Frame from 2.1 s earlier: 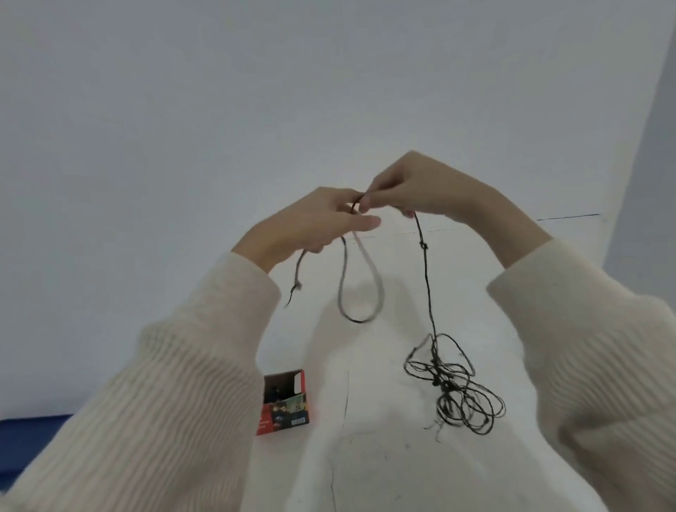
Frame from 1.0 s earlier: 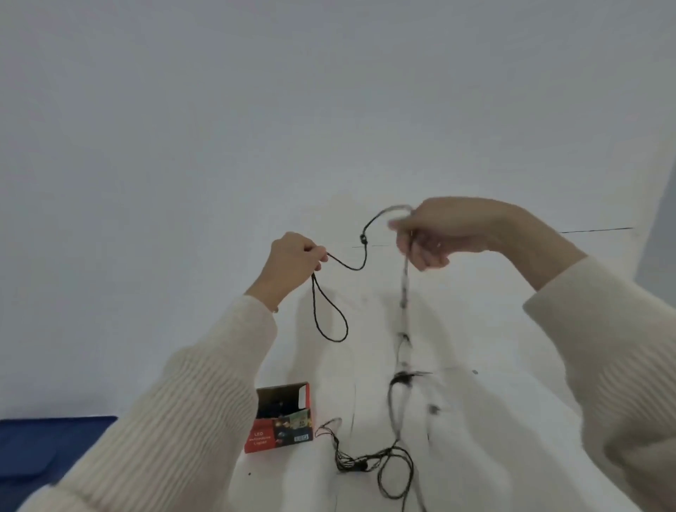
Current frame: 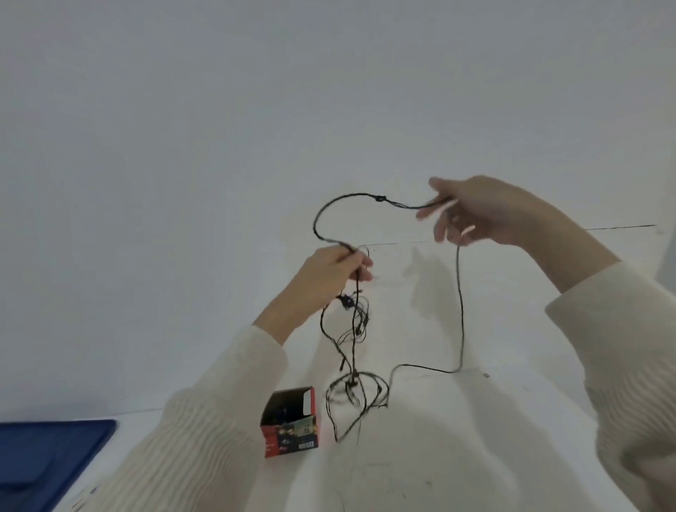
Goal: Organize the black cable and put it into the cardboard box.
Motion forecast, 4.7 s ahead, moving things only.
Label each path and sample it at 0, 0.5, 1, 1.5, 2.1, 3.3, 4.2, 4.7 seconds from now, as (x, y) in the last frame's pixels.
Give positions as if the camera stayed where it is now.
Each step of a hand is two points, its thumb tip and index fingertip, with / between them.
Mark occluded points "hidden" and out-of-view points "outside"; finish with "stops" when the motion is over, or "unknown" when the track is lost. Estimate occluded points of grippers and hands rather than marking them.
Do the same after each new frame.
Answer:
black cable: (354, 306) (355, 334) (356, 318) (355, 330) (345, 271) (402, 259) (408, 258) (396, 273)
left hand: (358, 253)/(372, 266) (368, 242)/(376, 256) (314, 351)/(316, 353) (370, 291)/(376, 309) (352, 301)/(348, 306) (352, 237)/(353, 247) (349, 279)/(339, 254) (379, 222)/(388, 227)
right hand: (427, 182)/(424, 221) (373, 253)/(377, 263) (443, 132)/(434, 149) (488, 137)/(480, 143) (453, 145)/(464, 170) (412, 208)/(414, 227) (421, 190)/(411, 207) (404, 202)/(407, 222)

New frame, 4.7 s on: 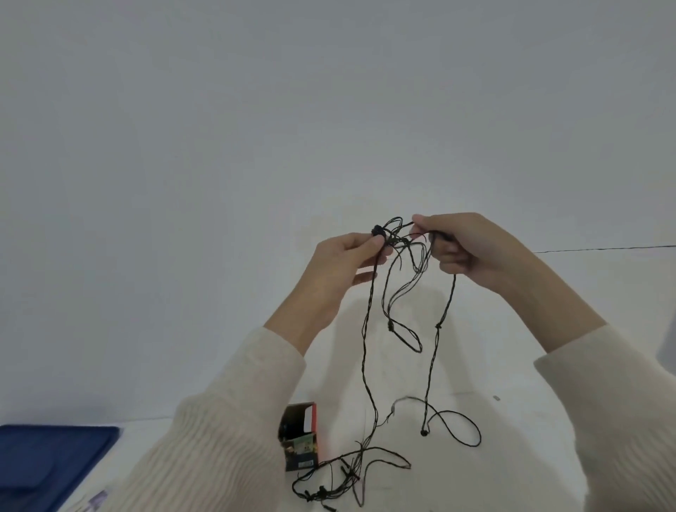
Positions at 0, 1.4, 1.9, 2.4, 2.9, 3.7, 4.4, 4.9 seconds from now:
black cable: (399, 290) (390, 333) (427, 292) (419, 308) (392, 310) (437, 300) (381, 342) (430, 333)
left hand: (383, 239)/(392, 243) (369, 223)/(375, 226) (380, 267)/(378, 264) (356, 253)/(363, 258) (347, 250)/(357, 254) (301, 264)/(313, 267) (365, 246)/(376, 253) (332, 249)/(337, 260)
right hand: (409, 219)/(412, 239) (397, 239)/(412, 241) (432, 254)/(444, 263) (416, 257)/(425, 269) (393, 243)/(385, 263) (446, 227)/(439, 241) (369, 267)/(367, 263) (438, 245)/(444, 234)

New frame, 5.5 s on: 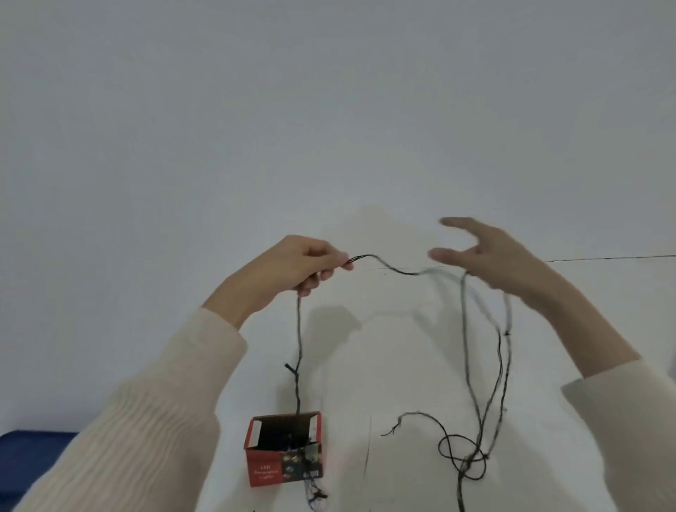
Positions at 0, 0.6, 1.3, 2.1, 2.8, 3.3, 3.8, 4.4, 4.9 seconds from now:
black cable: (467, 359) (418, 356) (432, 373) (353, 366) (377, 355) (332, 356) (307, 341) (325, 368) (363, 358)
left hand: (348, 255)/(351, 271) (374, 246)/(376, 261) (309, 253)/(305, 265) (290, 218)/(293, 229) (345, 235)/(350, 247) (326, 252)/(328, 270) (269, 219)/(274, 222) (327, 239)/(330, 250) (372, 241)/(352, 241)
right hand: (430, 247)/(431, 231) (388, 252)/(382, 248) (428, 268)/(427, 256) (432, 315)/(440, 328) (400, 271)/(423, 275) (393, 291)/(401, 293) (413, 310)/(418, 316) (411, 222)/(404, 228) (362, 258)/(382, 221)

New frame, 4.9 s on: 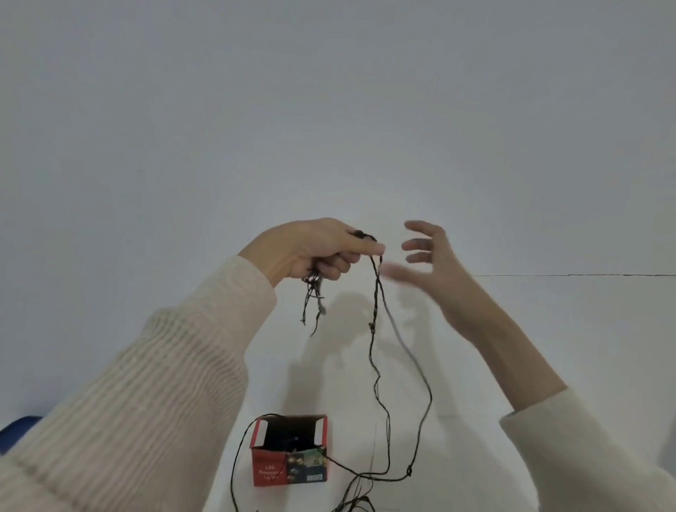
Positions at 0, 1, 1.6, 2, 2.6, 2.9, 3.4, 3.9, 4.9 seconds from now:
black cable: (375, 364) (407, 258) (415, 248) (407, 258) (351, 299) (335, 250) (346, 323) (339, 297) (307, 400)
left hand: (388, 248)/(368, 247) (319, 292)/(324, 259) (366, 212)/(377, 234) (377, 225)/(388, 244) (376, 253)/(380, 267) (336, 251)/(330, 257) (371, 234)/(370, 246) (278, 267)/(279, 273) (343, 396)/(328, 405)
right hand: (377, 264)/(398, 227) (387, 109)/(372, 113) (428, 126)/(430, 132) (410, 87)/(419, 93) (466, 130)/(465, 121) (506, 273)/(506, 269) (372, 291)/(383, 256) (367, 315)/(375, 335) (323, 363)/(313, 376)

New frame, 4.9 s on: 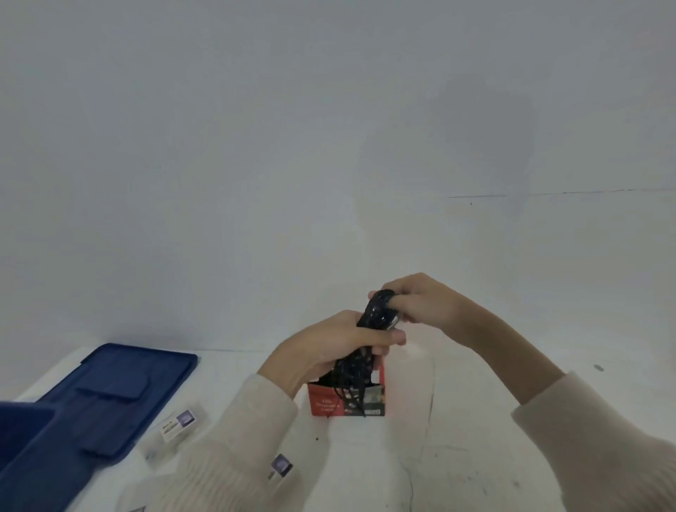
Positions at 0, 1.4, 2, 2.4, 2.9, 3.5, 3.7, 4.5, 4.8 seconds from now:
black cable: (364, 343) (346, 384) (335, 386) (383, 412) (397, 432) (380, 426) (380, 423) (378, 427) (396, 437)
red and black cardboard box: (346, 391) (346, 391) (346, 391) (379, 414) (394, 433) (391, 422) (388, 423) (392, 437) (395, 445)
left hand: (407, 340)/(390, 350) (357, 391)/(360, 396) (339, 374)/(346, 367) (378, 425)/(383, 427) (386, 413)/(384, 425) (362, 360)/(350, 345) (369, 349)/(372, 344) (373, 386)/(377, 375) (376, 412)/(378, 396)
right hand: (380, 302)/(370, 317) (354, 368)/(353, 364) (345, 370)/(346, 367) (376, 396)/(377, 393) (405, 417)/(402, 421) (408, 424)/(406, 433) (404, 414)/(388, 424) (386, 430)/(375, 409) (427, 423)/(421, 401)

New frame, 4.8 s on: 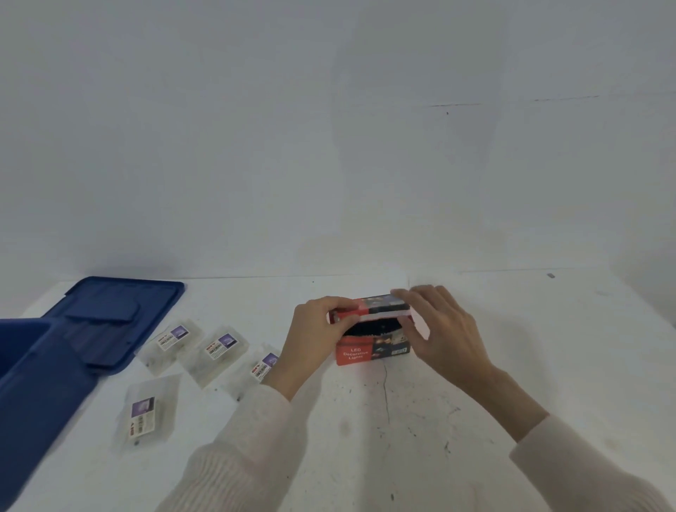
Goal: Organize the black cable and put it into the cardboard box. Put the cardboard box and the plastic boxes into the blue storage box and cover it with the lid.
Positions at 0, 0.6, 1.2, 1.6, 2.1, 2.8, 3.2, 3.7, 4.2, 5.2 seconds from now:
red and black cardboard box: (372, 331) (369, 330) (287, 299) (272, 298) (272, 298) (272, 298) (293, 302) (329, 215) (448, 359) (391, 358)
blue storage box: (32, 396) (32, 396) (32, 396) (32, 396) (65, 342) (438, 368) (428, 366) (409, 367) (401, 359) (359, 353)
left hand: (355, 310)/(357, 298) (364, 344)/(362, 313) (251, 298)/(257, 278) outside outside (314, 324)/(304, 311) (292, 316)/(303, 269) (353, 220)/(311, 167) (482, 347)/(431, 302) (194, 330)/(189, 305)
right hand: (401, 315)/(396, 298) (399, 347)/(395, 322) (315, 312)/(305, 293) outside/(58, 310) (85, 318)/(107, 262) (489, 319)/(478, 288) (485, 319)/(476, 290) (485, 316)/(477, 287) (485, 315)/(480, 286) (185, 351)/(188, 288)

